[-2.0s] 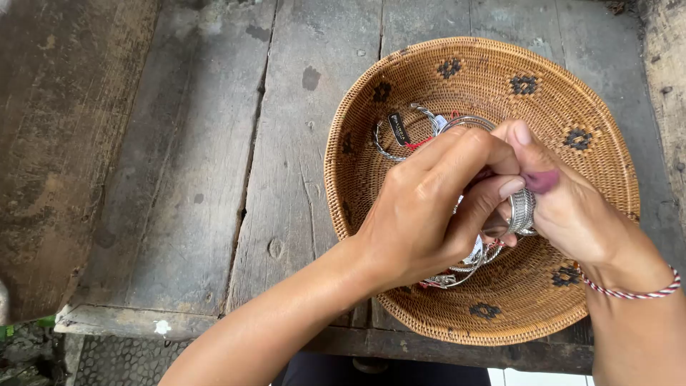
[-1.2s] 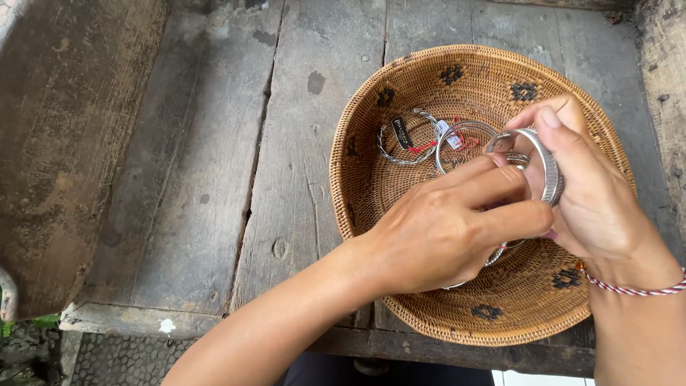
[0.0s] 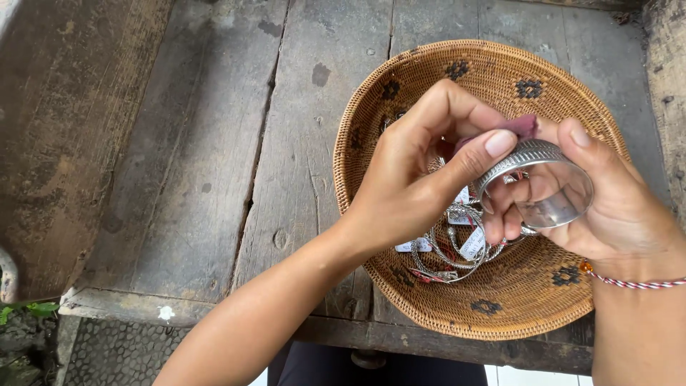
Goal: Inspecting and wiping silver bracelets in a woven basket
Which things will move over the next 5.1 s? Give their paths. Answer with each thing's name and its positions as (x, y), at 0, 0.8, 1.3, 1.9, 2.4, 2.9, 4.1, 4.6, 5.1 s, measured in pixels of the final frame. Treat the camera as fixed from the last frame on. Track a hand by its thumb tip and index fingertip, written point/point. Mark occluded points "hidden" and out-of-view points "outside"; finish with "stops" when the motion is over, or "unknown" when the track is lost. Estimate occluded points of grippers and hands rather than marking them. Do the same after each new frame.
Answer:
wide silver cuff bracelet: (534, 183) (516, 168) (527, 185) (515, 169) (540, 192) (522, 184) (542, 154) (529, 204) (537, 162)
small purple polishing cloth: (514, 128) hidden hidden (494, 151) hidden hidden hidden (561, 180) (497, 116)
left hand: (504, 144)/(504, 133) (495, 142)/(491, 138) (498, 148)/(482, 170) (488, 156)/(461, 152) (509, 163)/(499, 166) (560, 263)/(518, 269) (538, 197)/(542, 193) (522, 174)/(546, 160) (503, 145)/(472, 140)
right hand: (571, 128)/(501, 132) (524, 137)/(509, 116) (535, 136)/(513, 140) (543, 140)/(533, 116) (525, 132)/(521, 168) (511, 155)/(477, 185) (569, 104)/(517, 109) (503, 177)/(494, 135) (594, 125)/(557, 93)

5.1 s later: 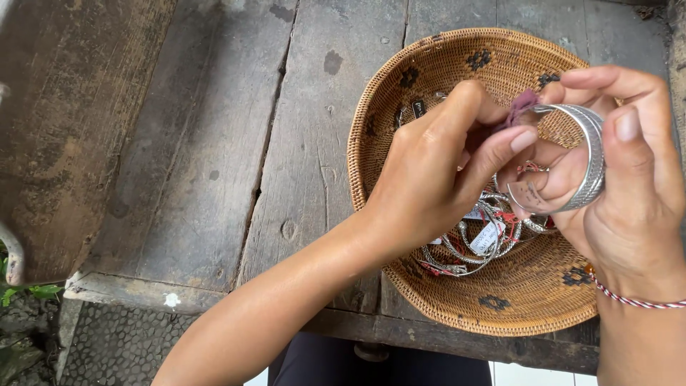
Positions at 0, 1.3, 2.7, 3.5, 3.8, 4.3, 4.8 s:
wide silver cuff bracelet: (557, 158) (534, 159) (532, 132) (525, 133) (522, 128) (515, 138) (514, 140)
small purple polishing cloth: (520, 108) hidden (531, 146) hidden hidden (528, 137) (526, 151)
left hand: (526, 139)/(491, 133) (523, 155)/(501, 147) (479, 173)/(517, 144) (494, 148)/(501, 146) (496, 158)/(503, 162) (496, 146)/(492, 129) (488, 139)/(498, 133)
right hand: (623, 120)/(580, 87) (562, 109)/(527, 114) (495, 195)/(531, 75) (511, 184)/(537, 87) (499, 193)/(537, 77) (492, 207)/(529, 91) (491, 204)/(520, 94)

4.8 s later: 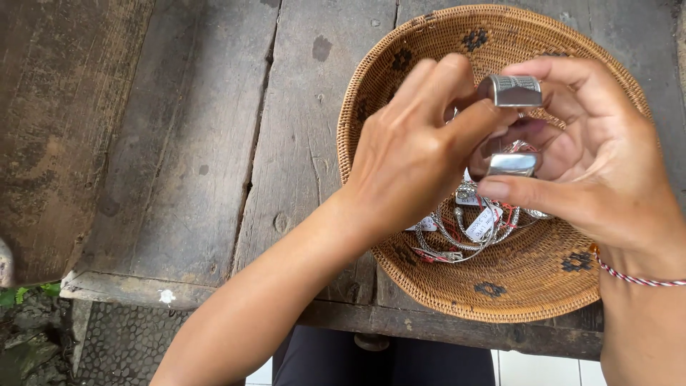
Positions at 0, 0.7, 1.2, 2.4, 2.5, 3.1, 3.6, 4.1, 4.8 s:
wide silver cuff bracelet: (510, 123) (510, 120) (510, 129) (527, 159) (538, 158) (494, 130) (493, 135) (485, 132) (495, 140)
small purple polishing cloth: (523, 134) (520, 153) (526, 119) (522, 115) (523, 121) (470, 118) hidden hidden hidden
left hand: (483, 123)/(493, 116) (496, 154)/(494, 158) (492, 122)/(510, 92) (495, 101)/(468, 123) (507, 110)/(473, 137) (486, 162)/(445, 159) (473, 122)/(451, 113) (482, 161)/(439, 150) (476, 116)/(448, 118)
right hand: (488, 192)/(516, 75) (473, 188)/(541, 78) (492, 194)/(510, 87) (538, 156)/(503, 123) (562, 152)/(509, 131) (459, 198)/(525, 101) (475, 198)/(504, 94) (461, 190)/(502, 104) (490, 206)/(501, 103)

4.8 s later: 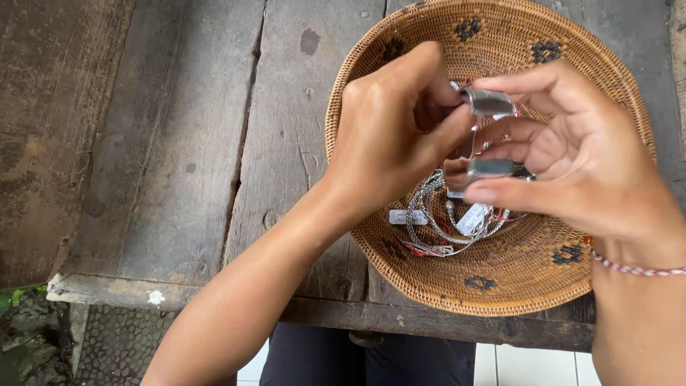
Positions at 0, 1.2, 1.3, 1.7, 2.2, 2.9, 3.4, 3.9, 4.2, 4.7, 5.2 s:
wide silver cuff bracelet: (482, 134) (484, 119) (512, 102) (489, 115) (467, 166) (462, 185) stops
small purple polishing cloth: hidden (450, 108) (448, 115) (443, 94) (435, 63) (455, 50) (483, 68) (496, 85) (455, 49) (439, 72) (424, 56)
braided silver bracelet: (433, 84) (433, 84) (433, 84) (433, 84) (444, 78) (485, 96) (483, 111) (491, 110) (529, 61) (463, 120) (495, 81)
left hand: (464, 110)/(434, 112) (449, 115)/(423, 111) (436, 126)/(416, 113) (398, 127)/(400, 126) (428, 77)/(425, 76) (455, 67)/(460, 52) (467, 77)/(488, 64) (477, 91)/(494, 69) (455, 67)/(456, 69) (430, 104)/(442, 85) (446, 72)/(423, 60)
right hand: (480, 201)/(490, 96) (459, 180)/(489, 76) (470, 161)/(528, 47) (457, 161)/(481, 68) (443, 198)/(448, 130) (504, 121)/(497, 128) (493, 127)/(489, 136) (501, 117)/(486, 128) (580, 94)/(573, 73) (450, 183)/(471, 73) (507, 125)/(506, 33)

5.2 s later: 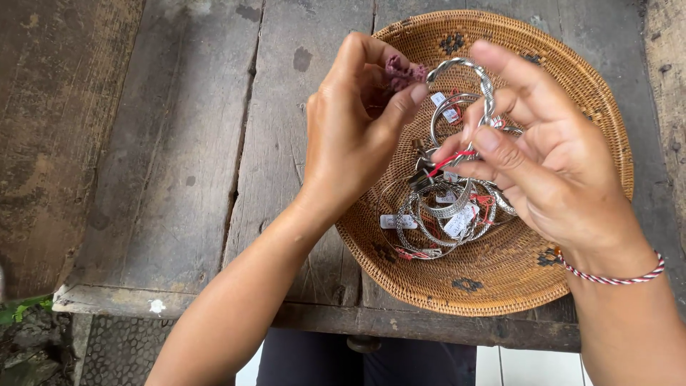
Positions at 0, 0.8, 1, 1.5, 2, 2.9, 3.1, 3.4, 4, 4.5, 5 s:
small purple polishing cloth: (403, 74) (421, 94) (417, 96) (419, 98) (416, 99) (416, 99) (414, 97) (413, 99) (413, 94) (413, 86) (408, 66)
braided silver bracelet: (463, 96) (449, 117) (442, 121) (442, 117) (440, 122) (444, 114) (446, 112) (444, 118) (456, 100) (472, 98) (477, 81)
left hand: (425, 88)/(402, 78) (404, 106)/(424, 81) (422, 95)/(411, 94) (405, 102)/(423, 87) (402, 111)/(414, 101) (409, 109)/(413, 99) (415, 106)/(407, 100) (419, 102)/(396, 101) (423, 97)/(418, 86) (444, 93)/(432, 90) (436, 76)/(375, 60)
right hand: (481, 135)/(478, 51) (456, 159)/(452, 74) (453, 166)/(449, 79) (449, 161)/(452, 78) (444, 170)/(439, 86) (462, 149)/(461, 77) (466, 143)/(454, 89) (464, 149)/(449, 94) (475, 120)/(456, 92) (449, 148)/(459, 91) (473, 123)/(465, 105)

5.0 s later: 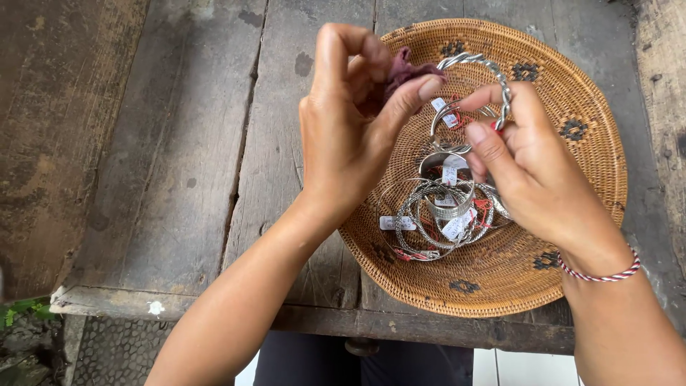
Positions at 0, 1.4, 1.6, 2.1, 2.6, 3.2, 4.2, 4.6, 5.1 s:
small purple polishing cloth: (409, 73) (489, 153) (498, 142) (510, 107) (474, 151) (458, 150) hidden hidden hidden
braided silver bracelet: (477, 88) (480, 102) (483, 100) (509, 85) (482, 98) (490, 154) (492, 173) (466, 129) (489, 110)
left hand: (436, 83)/(378, 66) (487, 172)/(476, 171) (492, 173)/(509, 144) (481, 134)/(510, 111) (497, 164)/(491, 153) (474, 132)/(475, 152) (469, 145)/(461, 146) (417, 111)/(417, 119) (461, 102)/(438, 103)
right hand: (472, 129)/(464, 111) (489, 124)/(472, 86) (492, 128)/(489, 91) (503, 124)/(502, 76) (490, 127)/(476, 72) (508, 123)/(441, 107) (525, 116)/(464, 210) (484, 110)/(461, 132) (507, 84)/(502, 116)

